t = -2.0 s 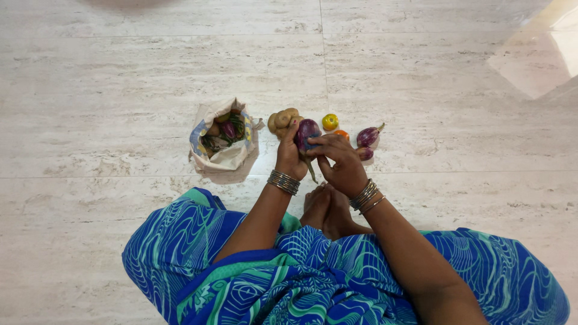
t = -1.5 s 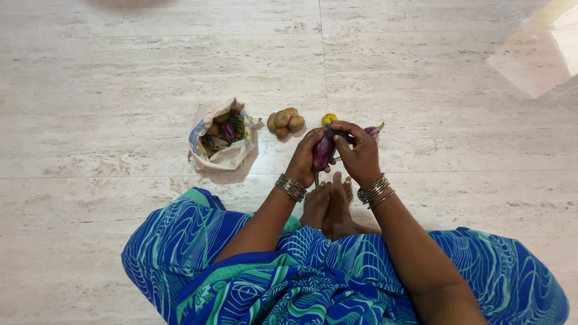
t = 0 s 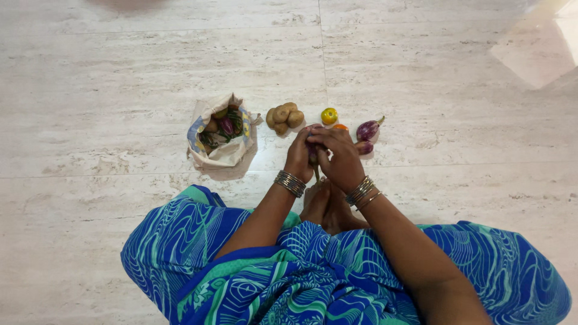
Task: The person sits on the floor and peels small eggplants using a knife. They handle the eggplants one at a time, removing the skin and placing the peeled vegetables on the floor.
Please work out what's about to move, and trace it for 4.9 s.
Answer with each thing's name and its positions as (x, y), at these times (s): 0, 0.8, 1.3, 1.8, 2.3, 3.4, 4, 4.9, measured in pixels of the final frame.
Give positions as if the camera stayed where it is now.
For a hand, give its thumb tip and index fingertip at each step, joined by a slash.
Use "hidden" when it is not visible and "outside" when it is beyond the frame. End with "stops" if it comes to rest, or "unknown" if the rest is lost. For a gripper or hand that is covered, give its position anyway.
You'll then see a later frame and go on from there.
purple striped eggplant: (313, 144) (340, 143) (359, 136) (380, 135) stops
small dark blue scrubbing tool: hidden (402, 101) (393, 105) (397, 108) (391, 106) (396, 108) (373, 112) (309, 141)
large green-orange tomato: (220, 112) (220, 112) (220, 112) (220, 112) hidden hidden (268, 81) (299, 128)
left hand: (306, 128)/(319, 127) (346, 151)/(339, 134) (369, 160)/(361, 134) (316, 122)/(315, 118) (225, 137)/(214, 117) (222, 120)/(214, 109) (269, 86)/(267, 81) (283, 119)/(303, 119)
right hand: (320, 149)/(311, 138) (397, 105)/(403, 91) (389, 110)/(394, 97) (394, 113)/(398, 100) (390, 112)/(390, 102) (393, 113)/(392, 102) (370, 118)/(371, 104) (315, 152)/(310, 144)

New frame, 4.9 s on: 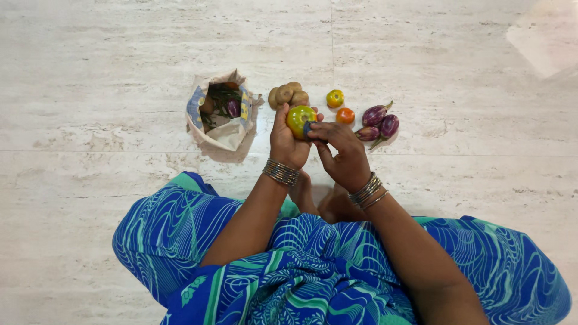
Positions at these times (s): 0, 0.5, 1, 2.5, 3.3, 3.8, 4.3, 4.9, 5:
small dark blue scrubbing tool: (311, 130) (330, 122) (318, 131) (328, 126) (318, 132) (338, 118) (317, 136) (350, 113) (350, 114)
large green-orange tomato: (302, 122) (312, 134) (305, 136) (304, 131) (309, 129) (313, 136) (310, 126) (326, 135) (329, 138)
left hand: (282, 103)/(304, 104) (298, 107)/(316, 111) (294, 112)/(314, 111) (296, 103)/(304, 101) (297, 101)/(307, 99) (310, 109)/(314, 106) (298, 106)/(301, 105) (325, 117)/(325, 109) (330, 122)/(329, 111)
right hand: (316, 142)/(311, 134) (330, 127)/(328, 112) (318, 140)/(319, 127) (327, 133)/(327, 121) (317, 139)/(316, 130) (332, 124)/(336, 112) (312, 142)/(311, 132) (343, 116)/(349, 102) (342, 117)/(347, 104)

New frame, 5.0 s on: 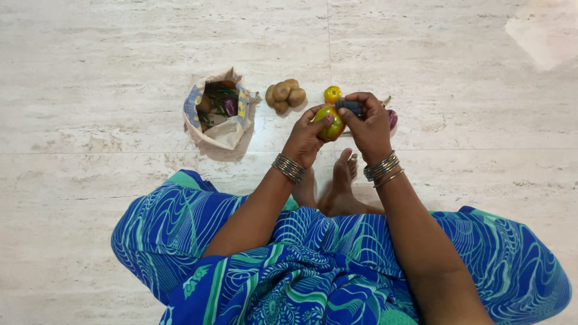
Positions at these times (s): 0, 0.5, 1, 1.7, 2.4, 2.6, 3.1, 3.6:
small dark blue scrubbing tool: (349, 107) (324, 126) (349, 109) (326, 127) (337, 116) (322, 127) (340, 113) (338, 117)
large green-orange tomato: (328, 123) (307, 108) (322, 120) (308, 107) (313, 116) (307, 109) (316, 116) (315, 116)
left hand: (329, 117)/(328, 107) (300, 100)/(301, 94) (326, 115)/(322, 104) (306, 102)/(301, 96) (316, 108)/(312, 101) (307, 103)/(302, 96) (318, 110)/(309, 104) (319, 111)/(314, 103)
right hand: (341, 110)/(345, 98) (317, 130)/(317, 120) (340, 110)/(344, 101) (319, 129)/(320, 120) (327, 117)/(332, 105) (313, 130)/(315, 118) (329, 115)/(338, 103) (328, 120)/(334, 110)

